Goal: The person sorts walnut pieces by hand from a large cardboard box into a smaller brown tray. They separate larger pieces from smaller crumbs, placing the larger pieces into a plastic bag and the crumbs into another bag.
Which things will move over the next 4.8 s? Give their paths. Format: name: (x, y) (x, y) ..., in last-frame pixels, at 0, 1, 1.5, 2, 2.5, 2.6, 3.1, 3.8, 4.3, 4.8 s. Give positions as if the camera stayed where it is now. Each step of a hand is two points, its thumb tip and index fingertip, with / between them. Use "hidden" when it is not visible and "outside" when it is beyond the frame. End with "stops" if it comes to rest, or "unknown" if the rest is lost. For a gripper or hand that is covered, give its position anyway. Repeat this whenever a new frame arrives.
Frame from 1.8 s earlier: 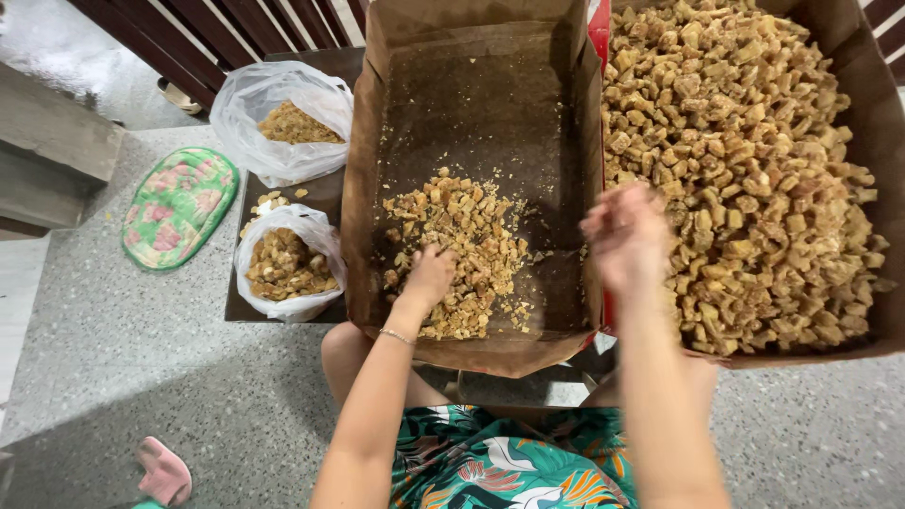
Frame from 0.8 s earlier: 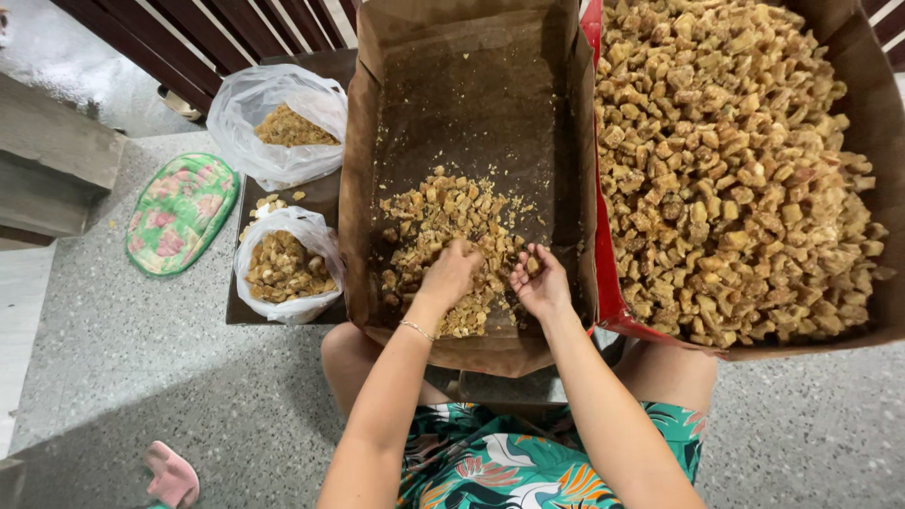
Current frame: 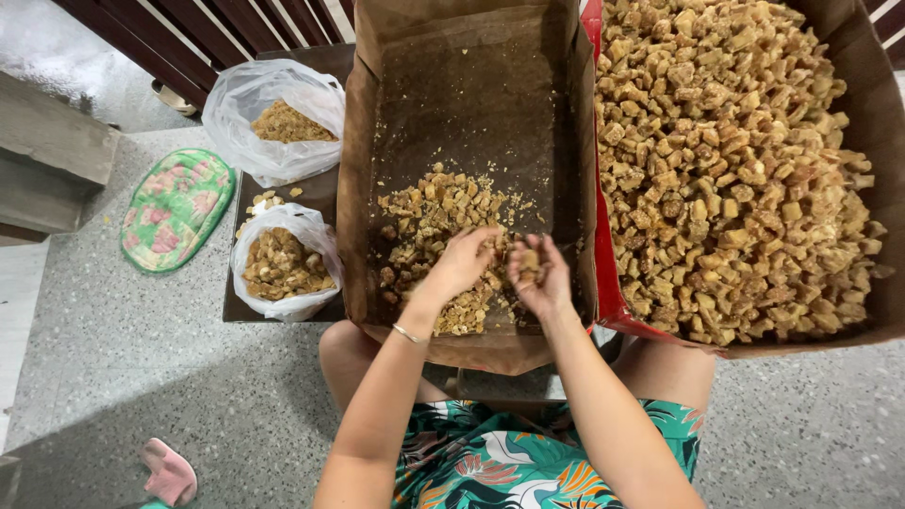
left hand: (488, 254)/(497, 236) (469, 245)/(473, 228) (502, 243)/(516, 231) (519, 268)/(518, 260) (509, 275)/(514, 267) (472, 269)/(477, 262) (251, 259)/(238, 248) (426, 199)/(451, 177) (436, 201)/(449, 196) (496, 255)/(507, 228)
right hand: (550, 236)/(529, 238) (569, 232)/(528, 220) (563, 234)/(514, 227) (558, 237)/(509, 230) (545, 240)/(503, 235) (548, 240)/(514, 236) (543, 242)/(520, 241) (538, 244)/(520, 241) (540, 244)/(520, 240) (540, 244)/(508, 241)

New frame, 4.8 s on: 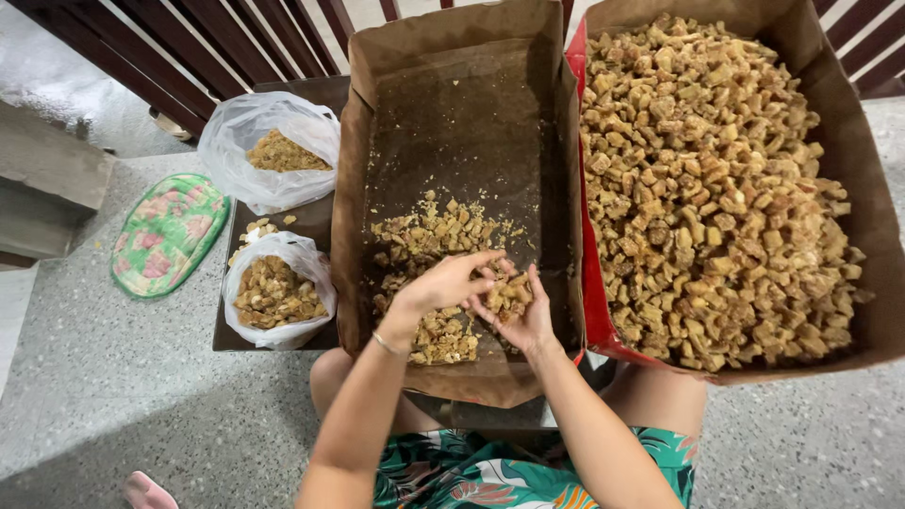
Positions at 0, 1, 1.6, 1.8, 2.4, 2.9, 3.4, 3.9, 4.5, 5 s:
left hand: (488, 279)/(499, 253) (423, 324)/(431, 314) (394, 265)/(393, 243) (390, 263)/(395, 241) (437, 255)/(447, 236) (402, 241)/(407, 228) (419, 244)/(420, 223) (392, 233)/(389, 223) (463, 228)/(480, 209) (474, 244)/(474, 230)
right hand: (532, 268)/(500, 265) (700, 170)/(707, 166) (530, 269)/(524, 268) (529, 270)/(521, 270) (521, 267)/(500, 270) (536, 266)/(499, 267) (533, 265)/(507, 276) (528, 266)/(505, 269) (527, 268)/(507, 273) (535, 267)/(516, 271)

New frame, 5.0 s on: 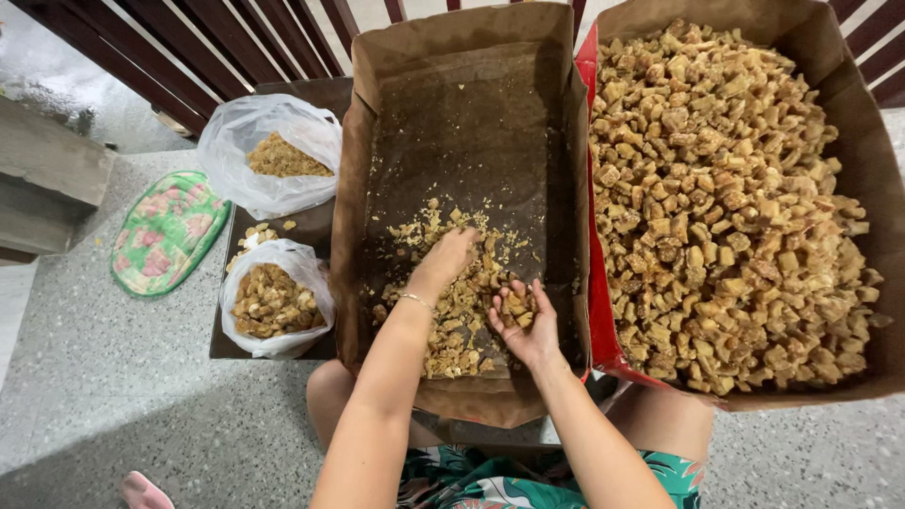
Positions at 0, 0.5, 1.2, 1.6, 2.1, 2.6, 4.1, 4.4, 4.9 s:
left hand: (475, 255)/(477, 240) (501, 278)/(503, 274) (492, 249)/(496, 231) (485, 256)/(486, 238) (493, 260)/(493, 251) (439, 318)/(442, 297) (410, 217)/(409, 204) (428, 200)/(425, 197) (456, 210)/(449, 207)
right hand: (538, 282)/(518, 285) (541, 280)/(504, 278) (537, 283)/(516, 283) (545, 284)/(519, 280) (556, 287)/(518, 269) (534, 280)/(518, 284) (520, 279)/(517, 276) (520, 280)/(516, 277) (532, 272)/(527, 273)

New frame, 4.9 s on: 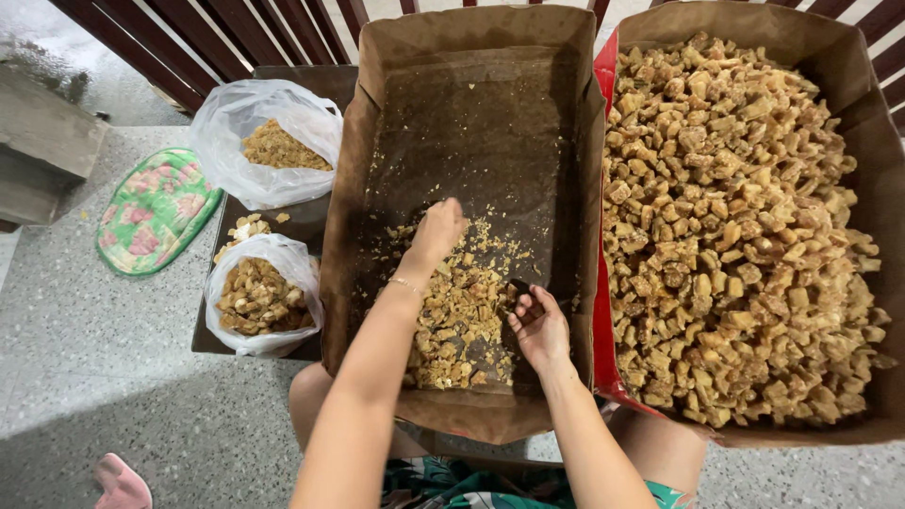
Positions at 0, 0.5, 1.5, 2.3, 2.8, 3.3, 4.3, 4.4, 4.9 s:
left hand: (466, 218)/(458, 214) (469, 269)/(471, 253) (439, 281)/(440, 272) (432, 288)/(437, 269) (448, 284)/(446, 267) (460, 270)/(463, 270) (415, 288)/(425, 286) (415, 285)/(417, 284) (408, 274)/(405, 276)
right hand: (540, 288)/(534, 288) (554, 288)/(531, 291) (548, 289)/(530, 292) (541, 289)/(524, 293) (542, 288)/(524, 293) (542, 287)/(516, 290) (539, 289)/(526, 290) stops

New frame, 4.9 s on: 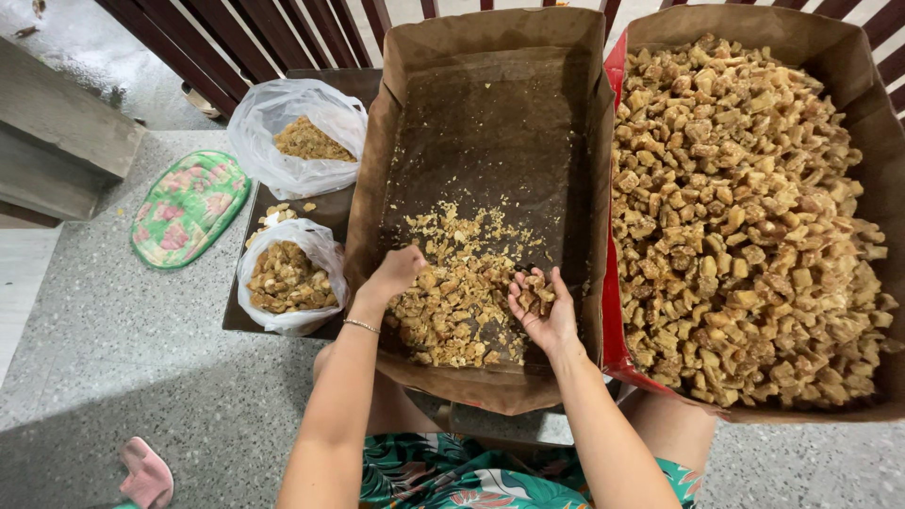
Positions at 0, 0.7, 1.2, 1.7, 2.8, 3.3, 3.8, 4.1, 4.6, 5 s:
left hand: (423, 259)/(420, 262) (425, 270)/(434, 261) (514, 290)/(524, 274) (431, 326)/(435, 311) (484, 278)/(495, 264) (488, 264)/(485, 265) (492, 276)/(499, 267) (461, 267)/(469, 261) (503, 283)/(495, 279) (490, 306)/(490, 294)
right hand: (557, 270)/(535, 272) (555, 271)/(537, 273) (554, 267)/(515, 269) (557, 269)/(554, 265) (540, 298)/(516, 274) (545, 279)/(542, 273) (572, 254)/(567, 268) (554, 266)/(557, 248) (550, 252)/(553, 242) (534, 287)/(517, 272)

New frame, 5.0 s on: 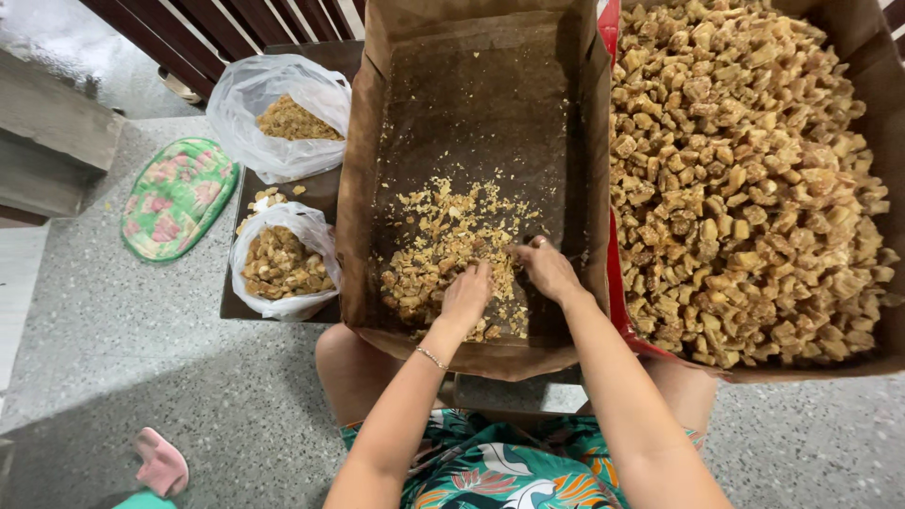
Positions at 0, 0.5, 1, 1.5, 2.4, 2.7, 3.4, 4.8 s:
left hand: (484, 284)/(483, 272) (460, 235)/(461, 237) (448, 227)/(454, 231) (428, 242)/(426, 230) (459, 259)/(450, 244) (454, 247)/(451, 235) (535, 245)/(538, 238) (474, 289)/(486, 263)
right hand: (528, 262)/(510, 249) (549, 217)/(549, 217) (558, 204)/(552, 230) (494, 270)/(499, 261) (541, 250)/(537, 240) (542, 244)/(526, 234) (541, 244)/(515, 241) (502, 320)/(499, 299)

